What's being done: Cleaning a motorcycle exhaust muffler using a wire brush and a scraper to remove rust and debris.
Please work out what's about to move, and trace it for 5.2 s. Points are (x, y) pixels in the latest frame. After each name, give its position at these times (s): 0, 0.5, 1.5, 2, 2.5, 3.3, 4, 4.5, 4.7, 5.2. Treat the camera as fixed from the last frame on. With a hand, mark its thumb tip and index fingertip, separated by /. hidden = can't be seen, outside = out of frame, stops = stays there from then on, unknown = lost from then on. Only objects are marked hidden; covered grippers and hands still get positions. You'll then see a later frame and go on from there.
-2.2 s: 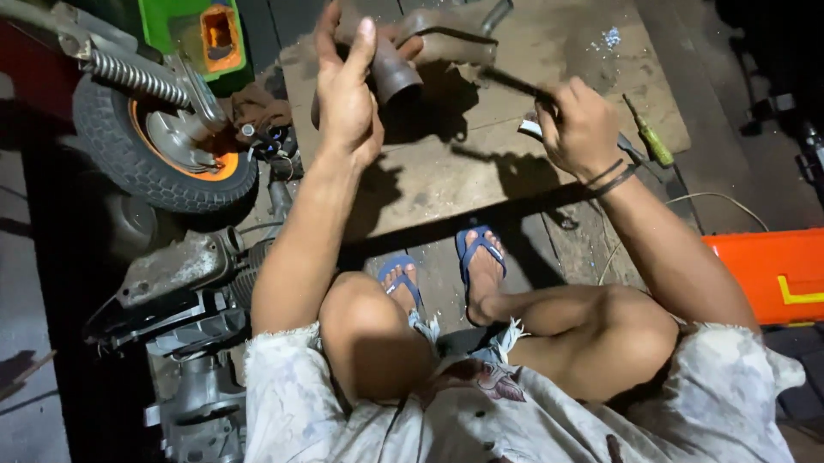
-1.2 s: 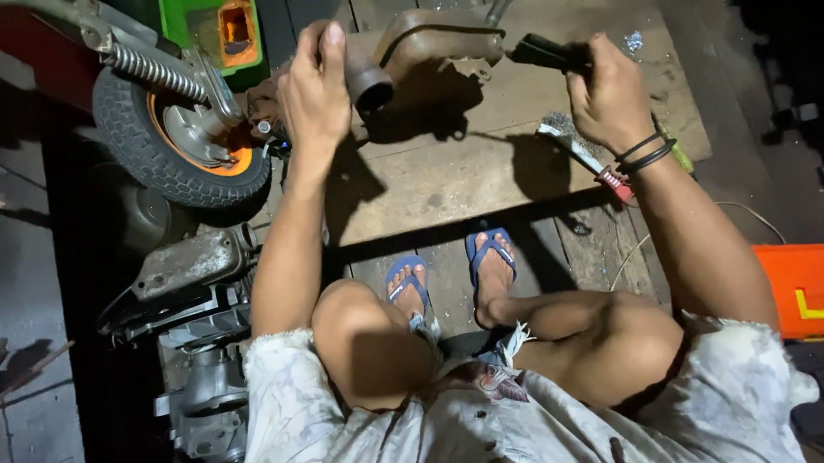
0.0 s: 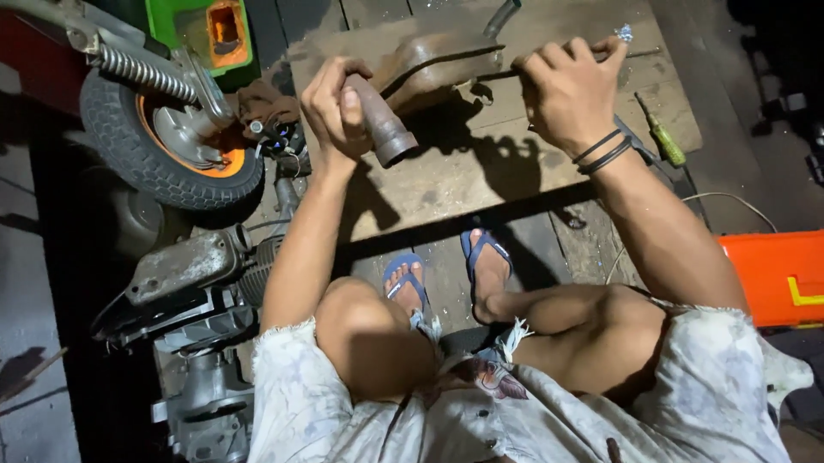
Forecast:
rusty exhaust muffler with curved pipe: (422, 67) (425, 72) (435, 78) (438, 74) (434, 76) (451, 82) (448, 81) (452, 78) stops
dark flat metal scraper: (512, 72) (498, 80) (590, 119) (599, 123) stops
yellow-green handled screwdriver: (662, 136) (662, 136) (662, 136) (683, 84) (658, 61) (729, 148) (729, 142) (735, 144) (751, 145) (742, 148)
left hand: (349, 95)/(370, 81) (354, 104)/(373, 88) (357, 114)/(373, 95) (350, 119)/(370, 97) (356, 120)/(372, 98) (347, 124)/(365, 97) (342, 131)/(360, 100) stops
right hand: (527, 75)/(520, 67) (512, 89)/(515, 75) (605, 119)/(615, 117) (665, 106)/(669, 107) (631, 82)/(635, 81) (685, 163)/(697, 168) (690, 176)/(690, 169) (693, 177)/(695, 174) (714, 159)/(712, 175) (701, 162)/(699, 180)

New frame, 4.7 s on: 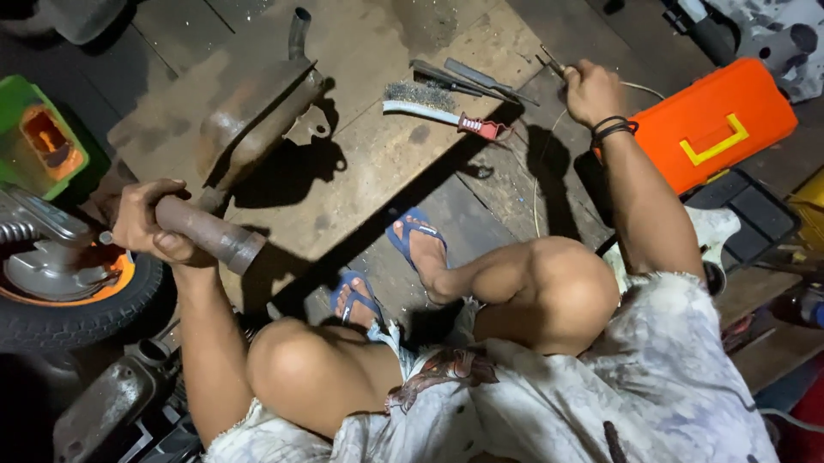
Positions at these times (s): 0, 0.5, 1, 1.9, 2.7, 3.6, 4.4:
rusty exhaust muffler with curved pipe: (252, 121) (255, 120) (254, 123) (257, 87) (276, 148) (285, 128) (285, 128)
yellow-green handled screwdriver: (558, 67) (550, 74) (552, 66) (498, 49) (229, 168) (152, 186) (163, 168)
brown rag: (119, 205) (119, 205) (119, 205) (119, 205) (119, 205) (118, 193) (98, 188)
left hand: (154, 239)/(178, 187) (145, 238)/(171, 184) (161, 241)/(181, 189) (271, 201)/(245, 136) (344, 259)/(318, 229) (80, 191)/(82, 193) (134, 193)/(139, 193)
right hand: (567, 67)/(574, 81) (558, 75)/(566, 91) (558, 69)/(569, 83) (505, 49)/(512, 59) (237, 167)/(238, 146) (178, 194)/(177, 173) (183, 174)/(190, 158)

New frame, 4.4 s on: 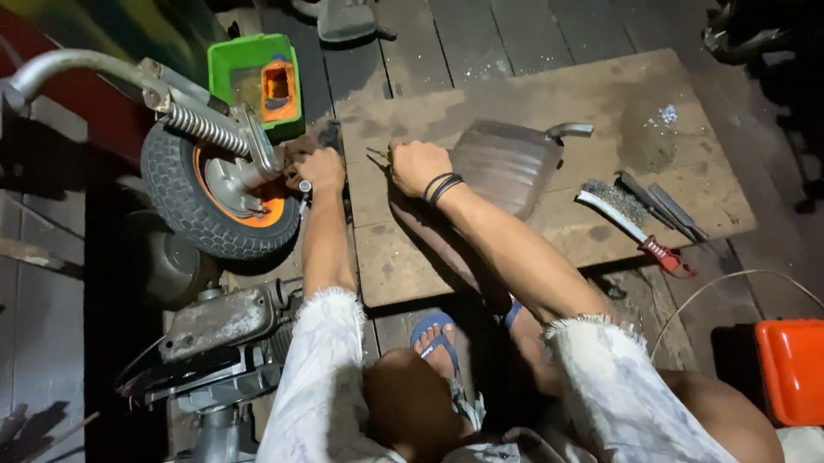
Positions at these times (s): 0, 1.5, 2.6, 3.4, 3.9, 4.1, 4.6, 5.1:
yellow-green handled screwdriver: (386, 156) (339, 173) (344, 187) (347, 188) (351, 185) (357, 177) (552, 119) (581, 216)
brown rag: (309, 144) (313, 158) (314, 157) (314, 159) (320, 157) (323, 153) (322, 146) (326, 169)
left hand: (328, 160)/(329, 162) (320, 149)/(322, 148) (313, 154)/(311, 152) (309, 155)/(315, 152) (315, 152)/(321, 147) (321, 148)/(324, 141) (350, 154)/(327, 146) (486, 308)/(480, 254)
right hand: (396, 168)/(404, 158) (352, 175)/(359, 183) (351, 187)/(353, 189) (359, 186)/(359, 196) (361, 181)/(360, 193) (369, 177)/(367, 184) (555, 132)/(569, 131) (591, 222)/(592, 212)

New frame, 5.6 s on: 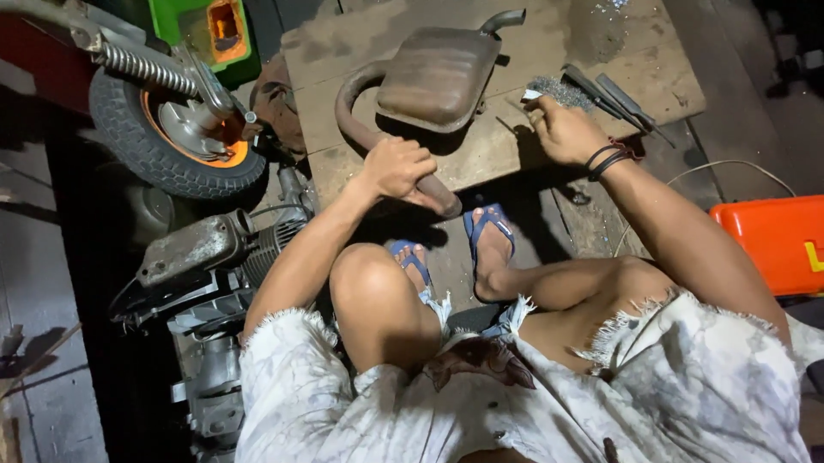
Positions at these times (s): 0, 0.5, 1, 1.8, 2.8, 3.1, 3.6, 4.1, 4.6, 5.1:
rusty exhaust muffler with curved pipe: (431, 81) (428, 63) (446, 69) (432, 46) (428, 41) (431, 44) stops
yellow-green handled screwdriver: (530, 112) (563, 82) (579, 90) (555, 19) (550, 16) (555, 26) (540, 13) (557, 27) (551, 21) (542, 41)
left hand: (437, 187)/(424, 174) (403, 121)/(403, 130) (372, 58)/(384, 83) (311, 14)/(356, 29) (305, 6)/(351, 29) (307, 12)/(349, 32) (307, 11)/(350, 31) (310, 11)/(351, 32) (316, 20)/(354, 37) (317, 25)/(356, 44)
right hand: (534, 125)/(535, 113) (556, 82)/(559, 74) (590, 60)/(574, 43) (510, 35)/(519, 48) (502, 30)/(502, 49) (507, 35)/(501, 65) (493, 33)/(491, 57) (507, 40)/(500, 65) (500, 37)/(498, 55) (497, 48)/(501, 69)

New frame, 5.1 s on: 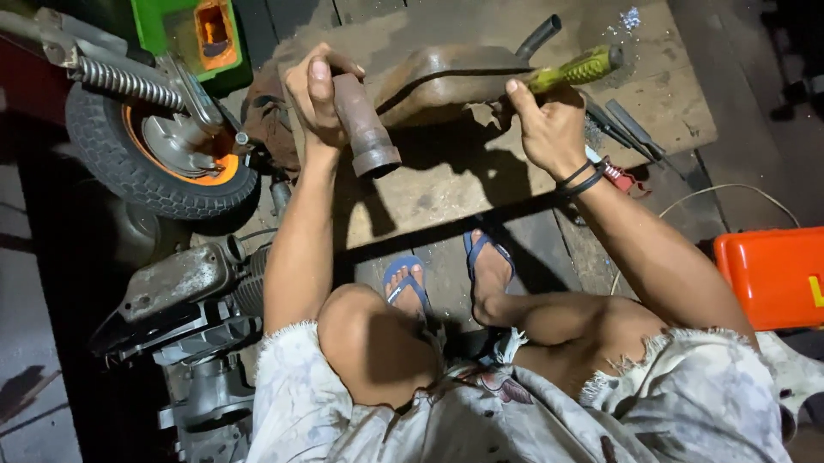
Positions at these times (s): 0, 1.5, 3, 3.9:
left hand: (318, 66)/(359, 79) (321, 70)/(360, 82) (328, 77)/(364, 89) (330, 83)/(366, 93)
right hand: (511, 82)/(514, 102) (515, 79)/(516, 101) (508, 89)/(530, 132) (507, 91)/(525, 137)

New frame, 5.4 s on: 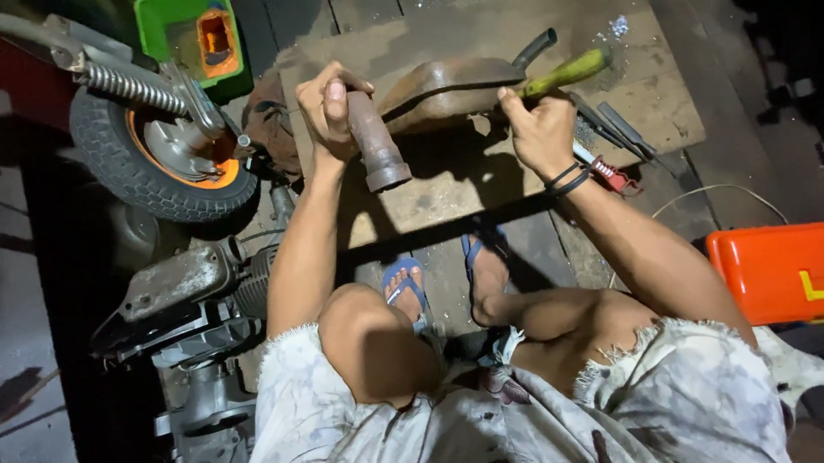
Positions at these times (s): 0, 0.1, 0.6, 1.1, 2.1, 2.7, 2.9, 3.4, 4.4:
yellow-green handled screwdriver: (554, 78) (550, 85) (553, 104) (553, 83) (557, 89) (555, 93) (537, 98) (553, 92) (586, 82)
left hand: (340, 86)/(370, 96) (340, 85)/(370, 96) (335, 80)/(368, 93) (338, 83)/(372, 95) (338, 82)/(369, 93) (338, 86)/(368, 98) (339, 87)/(369, 98) (339, 87)/(370, 99) (327, 108)/(370, 102)
right hand: (506, 93)/(518, 127) (504, 94)/(517, 130) (510, 102)/(516, 109) (503, 97)/(521, 125) (506, 96)/(520, 129) (503, 98)/(511, 113) (498, 99)/(509, 115) (505, 99)/(522, 140) (530, 85)/(542, 124)

